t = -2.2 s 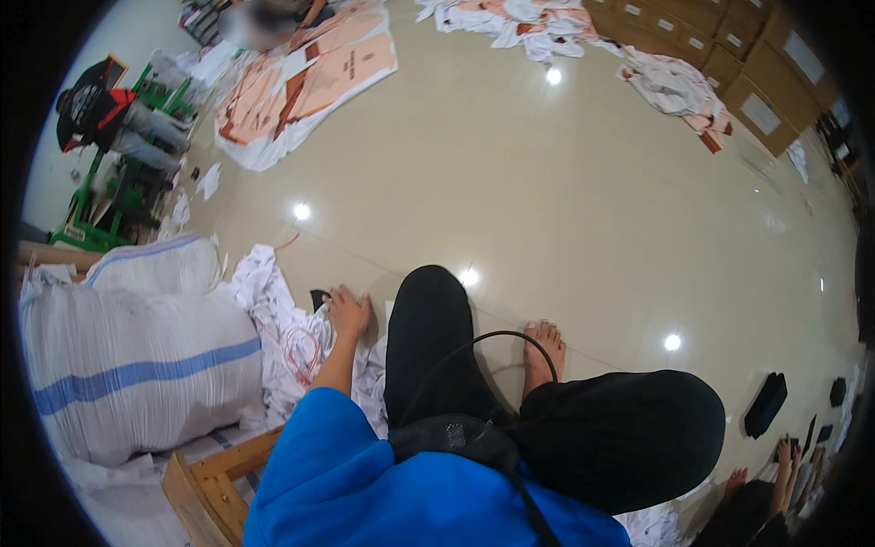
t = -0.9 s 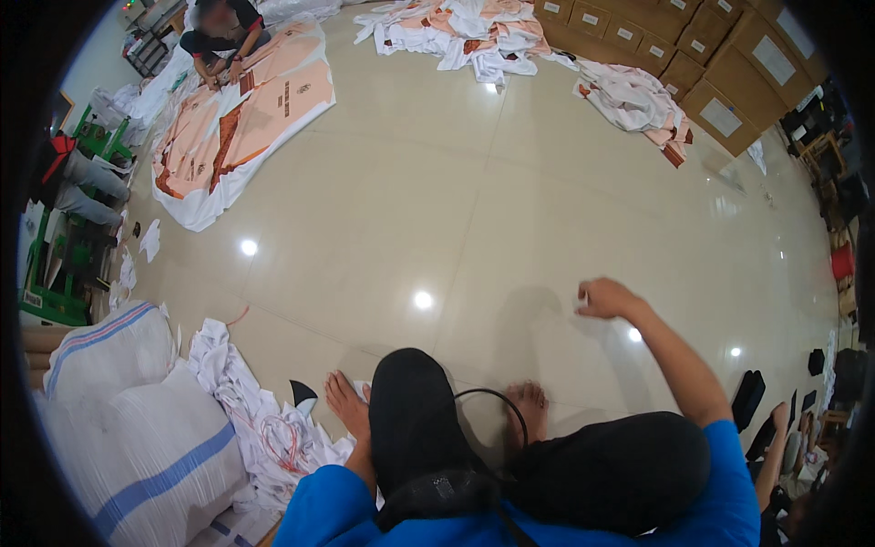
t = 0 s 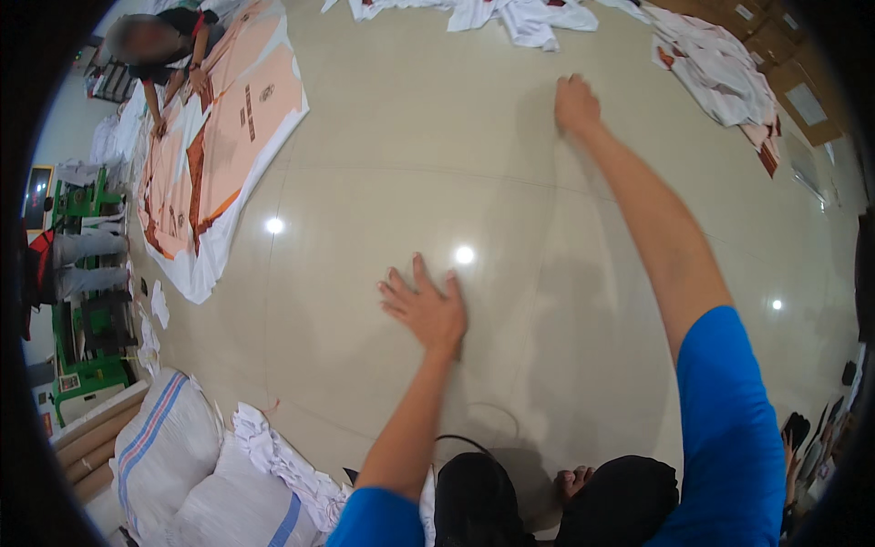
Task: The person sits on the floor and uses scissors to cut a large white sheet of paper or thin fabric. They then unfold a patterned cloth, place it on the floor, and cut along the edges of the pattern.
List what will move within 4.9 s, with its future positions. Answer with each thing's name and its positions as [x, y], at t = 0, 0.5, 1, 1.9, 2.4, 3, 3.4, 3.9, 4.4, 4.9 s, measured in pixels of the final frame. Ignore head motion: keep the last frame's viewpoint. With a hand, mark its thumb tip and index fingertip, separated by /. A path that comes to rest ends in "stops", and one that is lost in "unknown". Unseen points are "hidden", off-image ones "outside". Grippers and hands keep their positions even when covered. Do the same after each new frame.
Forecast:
peach and white printed cloth: [526, 16] [513, 22] [522, 25] [444, 136] [485, 161] [538, 323] outside outside [561, 538] hidden
left hand: [449, 277]/[409, 261] [454, 280]/[411, 263] [453, 279]/[411, 261] [454, 289]/[421, 273] [458, 282]/[429, 266] [434, 363]/[423, 347] [320, 509]/[295, 483] unknown
right hand: [564, 99]/[561, 85] [548, 69]/[549, 63] [540, 85]/[544, 85] [387, 213]/[384, 197] [449, 171]/[453, 168] [441, 478]/[444, 467] [531, 477]/[489, 467] [552, 448]/[560, 433] [792, 432]/[785, 410] unknown

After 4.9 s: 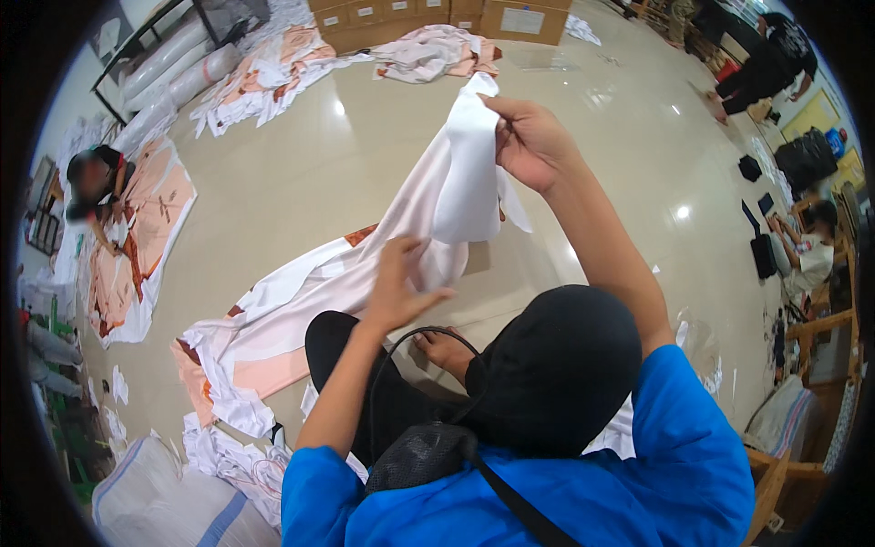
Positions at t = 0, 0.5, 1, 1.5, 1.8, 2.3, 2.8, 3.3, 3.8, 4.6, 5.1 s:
peach and white printed cloth: [342, 280] [302, 300] [353, 266] [368, 269] [377, 261] [363, 201] [388, 250] [398, 240] [372, 247] [391, 252] [363, 249]
left hand: [442, 280]/[416, 242] [401, 209]/[413, 188] [333, 236]/[335, 220] [227, 297]/[222, 281] [338, 323]/[325, 293] [250, 166]/[238, 141] [301, 316]/[284, 323] [274, 287]/[283, 282] [278, 323]/[279, 325] [264, 313]/[276, 311] [276, 302]/[284, 307]
right hand: [488, 95]/[477, 100] [439, 202]/[430, 137] [465, 137]/[452, 134] [515, 156]/[498, 147] [505, 148]/[500, 153] [498, 81]/[511, 74] [518, 297]/[537, 293] [523, 302]/[531, 299] [540, 280]/[525, 279] [549, 273]/[540, 275] [535, 271]/[520, 278]

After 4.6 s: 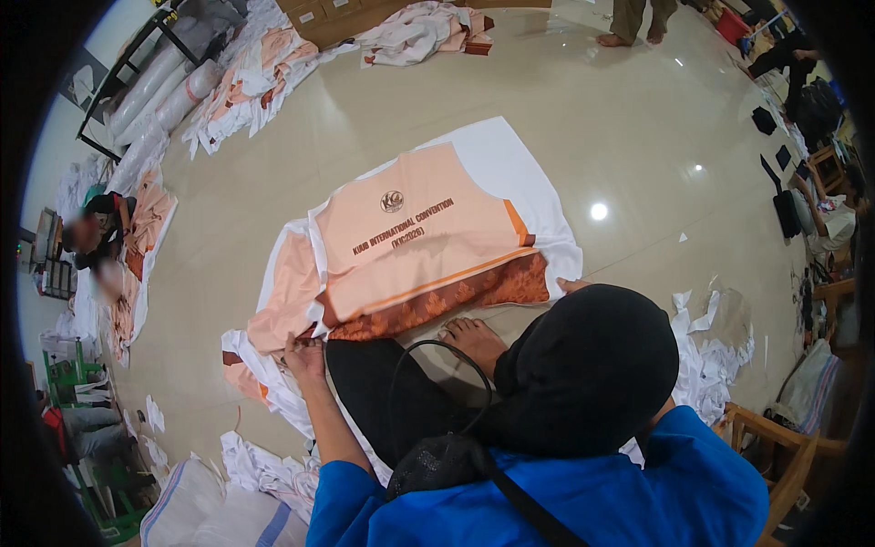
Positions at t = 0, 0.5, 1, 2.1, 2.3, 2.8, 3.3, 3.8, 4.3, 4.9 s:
peach and white printed cloth: [403, 253] [374, 252] [406, 260] [332, 158] [332, 120] [374, 211] [350, 228] [364, 237] stops
left hand: [283, 330]/[295, 325] [294, 316]/[303, 318] [271, 327]/[281, 315] [99, 233]/[101, 225] [80, 296]/[85, 287] [197, 354]/[197, 355] [245, 363]/[241, 365] [328, 361]/[316, 351] [334, 363]/[327, 359] [329, 375]/[325, 373]
right hand: [572, 258]/[562, 259] [557, 256]/[542, 265] [594, 261]/[574, 274] outside outside [587, 178]/[584, 164] [547, 249]/[550, 238] [545, 277]/[545, 262] [482, 234]/[462, 211] [459, 232]/[437, 200]

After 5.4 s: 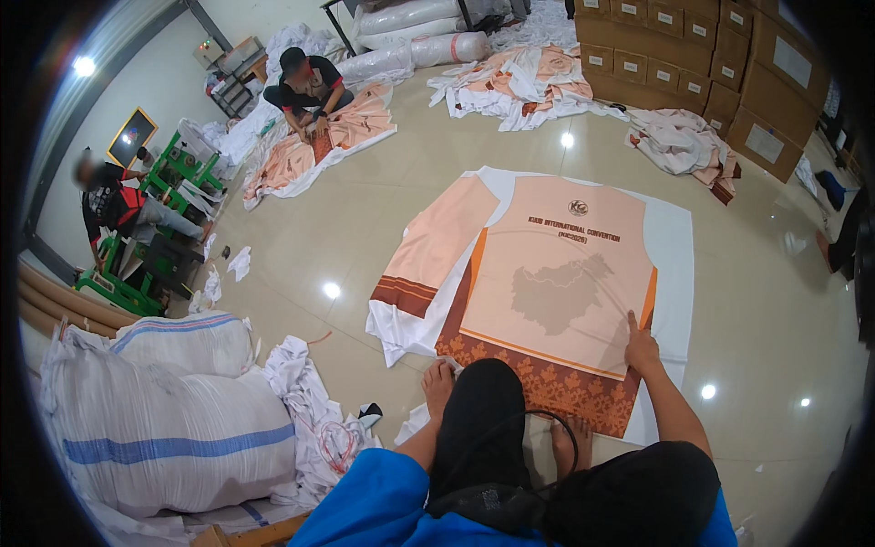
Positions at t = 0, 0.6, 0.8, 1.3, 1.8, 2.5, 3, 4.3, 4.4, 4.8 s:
right hand: [633, 348]/[634, 312] [632, 350]/[633, 311] [636, 348]/[637, 311] [635, 347]/[636, 314] [637, 346]/[637, 312] [635, 348]/[635, 312] [634, 348]/[636, 311] [649, 316]/[662, 306] [648, 316]/[663, 310] [637, 290]/[630, 290]

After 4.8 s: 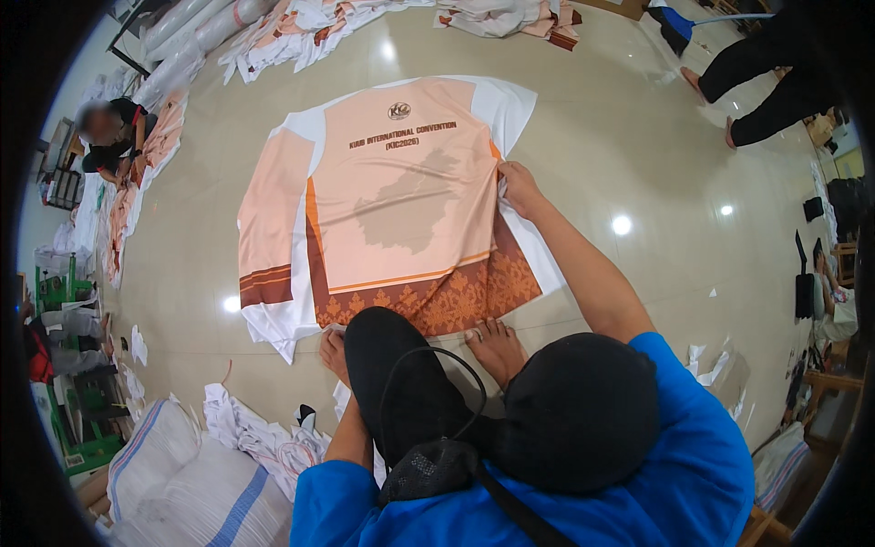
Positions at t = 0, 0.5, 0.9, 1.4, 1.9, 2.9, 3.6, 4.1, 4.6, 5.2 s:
peach and white printed cloth: [394, 212] [362, 221] [361, 218] [364, 216] [346, 227] [343, 210] [347, 223] [366, 212] [346, 214] [344, 216]
right hand: [491, 168]/[485, 171] [473, 137]/[454, 142] [468, 126]/[447, 134] [476, 119]/[461, 129] [482, 124]/[465, 131] [485, 119]/[468, 127] [486, 132]/[470, 138] [489, 117]/[476, 128] [489, 126]/[473, 133] [488, 125]/[469, 131]

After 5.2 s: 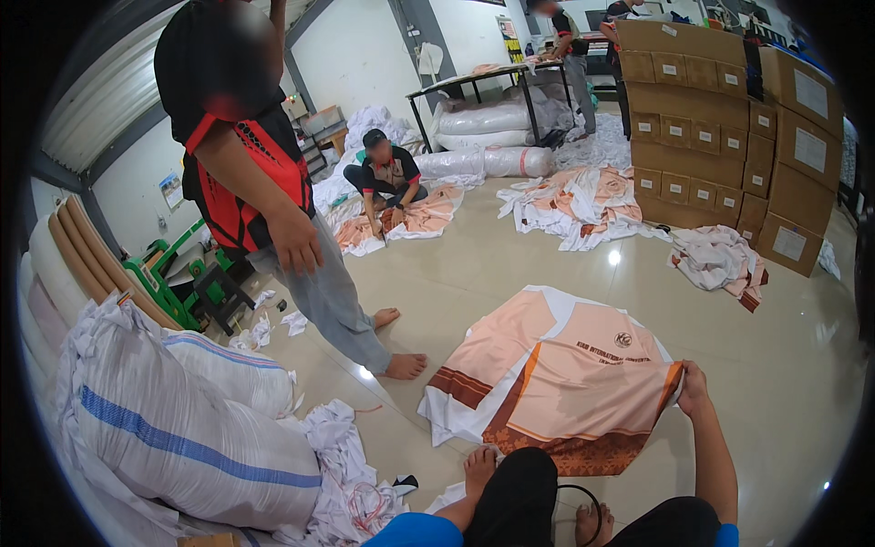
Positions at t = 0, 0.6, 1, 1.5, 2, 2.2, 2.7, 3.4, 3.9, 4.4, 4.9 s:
peach and white printed cloth: [554, 380] [568, 382] [558, 386] [610, 432] [609, 431] [620, 426] [629, 437] [632, 409] [673, 333] [626, 387] [611, 403]
left hand: [502, 459]/[493, 452] [496, 458]/[491, 453] [485, 457]/[475, 451] [479, 419]/[453, 422] [525, 431]/[519, 427] [519, 416]/[522, 423] [489, 400]/[509, 398] [431, 291]/[442, 287] [329, 204]/[344, 206] [427, 342]/[405, 335] [449, 420]/[438, 406]
right hand: [684, 362]/[670, 363] [659, 432]/[693, 416] [667, 443]/[661, 441] [757, 498]/[750, 502] [722, 502]/[728, 507] [741, 504]/[742, 508] [746, 507]/[749, 497] [827, 369]/[820, 367] unknown

